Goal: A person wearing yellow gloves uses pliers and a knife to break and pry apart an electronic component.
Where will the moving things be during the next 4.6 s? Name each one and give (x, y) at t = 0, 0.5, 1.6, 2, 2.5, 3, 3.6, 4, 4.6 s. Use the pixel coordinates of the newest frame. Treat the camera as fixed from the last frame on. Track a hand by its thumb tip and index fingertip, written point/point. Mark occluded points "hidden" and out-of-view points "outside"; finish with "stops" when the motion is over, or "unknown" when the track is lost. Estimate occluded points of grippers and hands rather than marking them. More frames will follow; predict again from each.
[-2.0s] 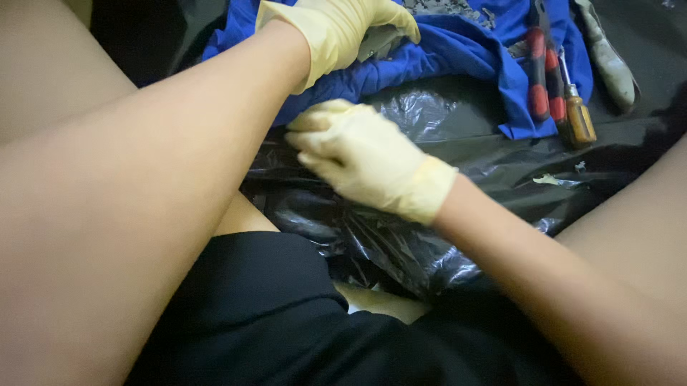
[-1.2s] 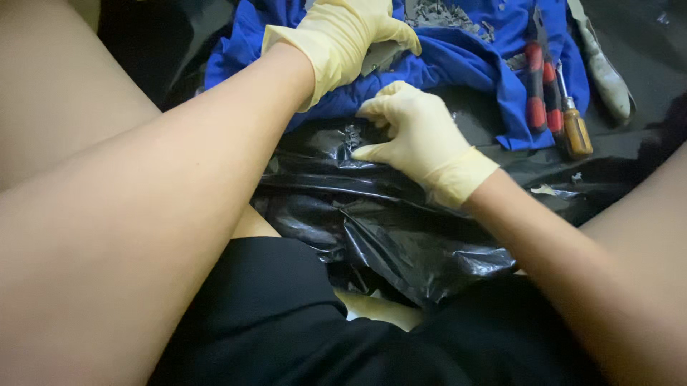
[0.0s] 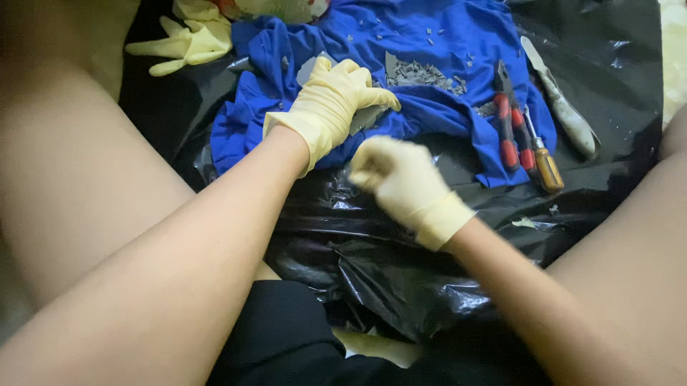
small pale scrap: (525, 223) (525, 223) (525, 223) (525, 223) (525, 223) (525, 223) (525, 223) (514, 230) (485, 86)
left hand: (342, 140)/(395, 110) (384, 114)/(395, 114) (365, 113)/(397, 113) (384, 139)/(385, 117) (383, 115)/(394, 114) (381, 112)/(394, 115) (383, 115)/(392, 116) (379, 119)/(390, 119) (383, 113)/(394, 114)
right hand: (355, 184)/(356, 180) (418, 57)/(426, 37) (406, 215)/(455, 238) (418, 223)/(434, 232) (424, 72)/(465, 57) (544, 217)/(560, 214) (514, 103)/(516, 113) (503, 237)/(528, 241) (490, 87)/(491, 94)

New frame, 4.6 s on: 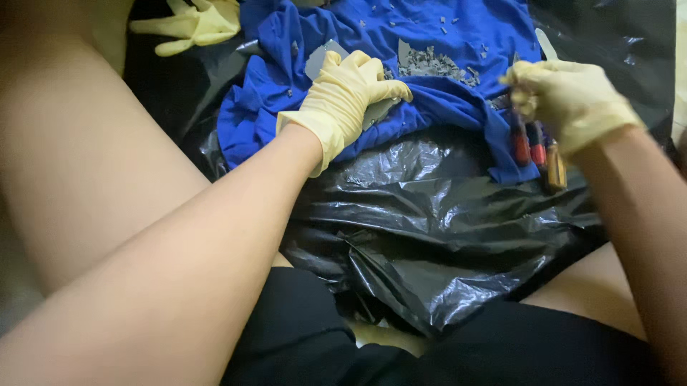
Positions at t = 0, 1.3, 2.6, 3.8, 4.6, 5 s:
green circuit board with gray coating: (354, 90) (373, 106) (363, 91) stops
small pale scrap: (507, 77) (476, 80) stops
left hand: (401, 101)/(412, 103) (391, 99)/(413, 102) (390, 109)/(410, 104) (399, 103)/(408, 107) (397, 104)/(411, 103) (400, 108)/(411, 107)
right hand: (511, 79)/(512, 87) (393, 181)/(389, 164) (365, 177)/(374, 192) (462, 41)/(461, 61) (358, 203)/(410, 192) (380, 183)/(393, 190)

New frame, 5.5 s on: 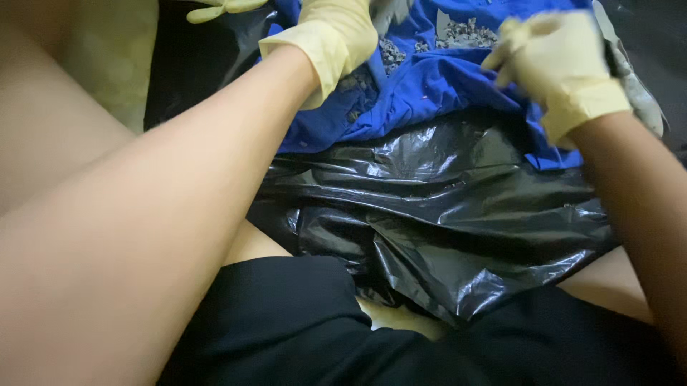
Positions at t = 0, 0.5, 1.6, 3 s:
green circuit board with gray coating: (386, 13) (366, 55) (359, 62) (333, 52)
left hand: (362, 26)/(363, 18) (395, 65)/(413, 65) (380, 72)/(410, 60) (379, 76)/(413, 74)
right hand: (505, 28)/(499, 58) (434, 111)/(446, 113) (445, 114)/(487, 136) (425, 114)/(437, 128)

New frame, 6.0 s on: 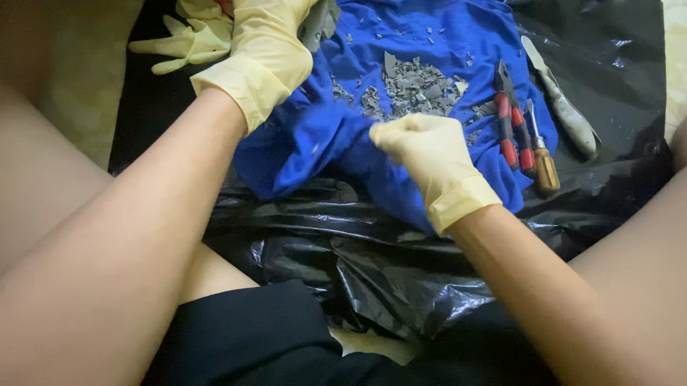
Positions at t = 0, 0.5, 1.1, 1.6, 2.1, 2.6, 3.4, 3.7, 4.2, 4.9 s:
green circuit board with gray coating: (318, 21) (297, 22) (314, 32) (315, 37) (324, 49) (325, 70) outside outside outside (314, 92)
blue cloth: (392, 107) (376, 77) (384, 108) (381, 110) (396, 95) (398, 87) (410, 89) (411, 99) (412, 94) (403, 111)
left hand: (261, 37)/(246, 44) (251, 48)/(253, 57) (277, 67)/(275, 73) (281, 70)/(278, 69) (304, 70)/(352, 24) (306, 97)/(358, 48) (319, 6)/outside outside outside (318, 126)/(348, 72)
right hand: (373, 143)/(382, 152) (337, 170)/(331, 116) (322, 195)/(309, 163) (319, 202)/(317, 187) (347, 156)/(350, 149) (374, 133)/(373, 128) (364, 125)/(355, 126) (477, 116)/(465, 88) (431, 109)/(413, 84) (290, 174)/(310, 166)

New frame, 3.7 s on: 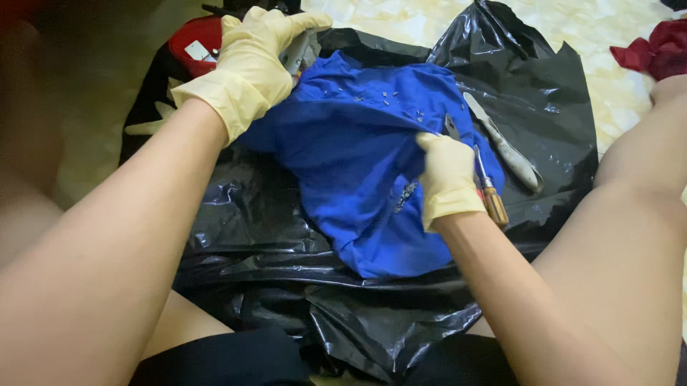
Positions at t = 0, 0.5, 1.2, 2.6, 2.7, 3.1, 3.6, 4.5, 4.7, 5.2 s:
green circuit board with gray coating: (303, 51) (311, 63) (285, 158) (333, 187) (329, 194) (312, 193) (312, 179) (301, 175) stops
blue cloth: (370, 155) (366, 154) (355, 174) stops
red and black pliers: (452, 129) (452, 129) hidden (453, 160) (449, 161) (462, 149) (469, 152) (367, 218) (366, 222) (367, 212)
small yellow transformer: hidden hidden hidden (357, 183) (353, 191) (328, 187) (330, 177) (321, 171) (323, 171) (329, 174)
left hand: (292, 81)/(324, 31) (291, 85)/(337, 43) (292, 186)/(313, 140) (309, 154)/(332, 157) (297, 149)/(338, 155) (260, 161)/(323, 167) (261, 153)/(330, 142) (310, 145)/(314, 142) (311, 146)/(316, 141) (324, 148)/(324, 136)
right hand: (427, 165)/(414, 143) (383, 166)/(365, 147) (265, 232)/(283, 223) (448, 175)/(480, 180) (445, 176)/(480, 177) (471, 166)/(483, 183) (488, 173)/(490, 183) (404, 253)/(408, 252) (396, 246)/(390, 228) (381, 220)/(407, 213)

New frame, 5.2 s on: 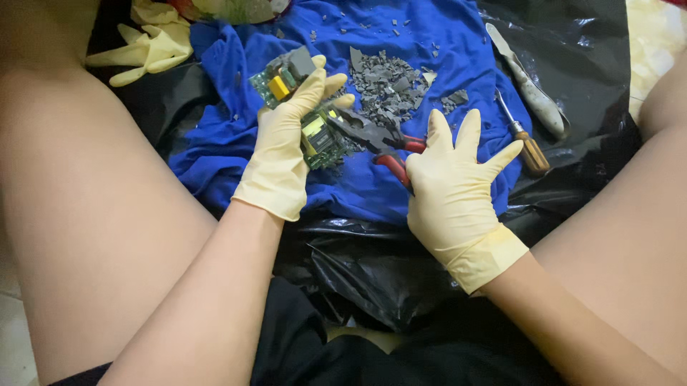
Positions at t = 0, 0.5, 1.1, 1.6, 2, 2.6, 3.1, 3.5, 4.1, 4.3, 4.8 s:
green circuit board with gray coating: (303, 112) (322, 106) (323, 110) (312, 88) (349, 80) (335, 110) (316, 86) (332, 143) (334, 152) stops
red and black pliers: (389, 148) (384, 160) (388, 161) (387, 161) (379, 172) (406, 177) (403, 158) (404, 161) (411, 154) (407, 159) (429, 134)
small yellow transformer: (331, 114) (336, 132) (337, 125) (346, 119) (348, 121) (353, 124) (364, 101) (362, 100) (380, 63) (366, 73) (351, 81)
left hand: (325, 79)/(325, 66) (368, 95)/(345, 98) (326, 73)/(344, 89) (338, 63)/(309, 105) (388, 83)/(331, 93) (342, 55)/(337, 96) (276, 36)/(318, 82) (346, 104)/(317, 124) (379, 82)/(405, 63) (384, 84)/(384, 72) (374, 106)/(349, 77)
right hand: (390, 168)/(419, 161) (388, 177)/(416, 175) (392, 191)/(412, 193) (376, 186)/(403, 191) (381, 216)/(395, 226) (424, 245)/(424, 222) (441, 225)/(448, 209) (443, 233)/(452, 215) (433, 239)/(448, 218) (426, 238)/(441, 218) (437, 192)/(433, 184)

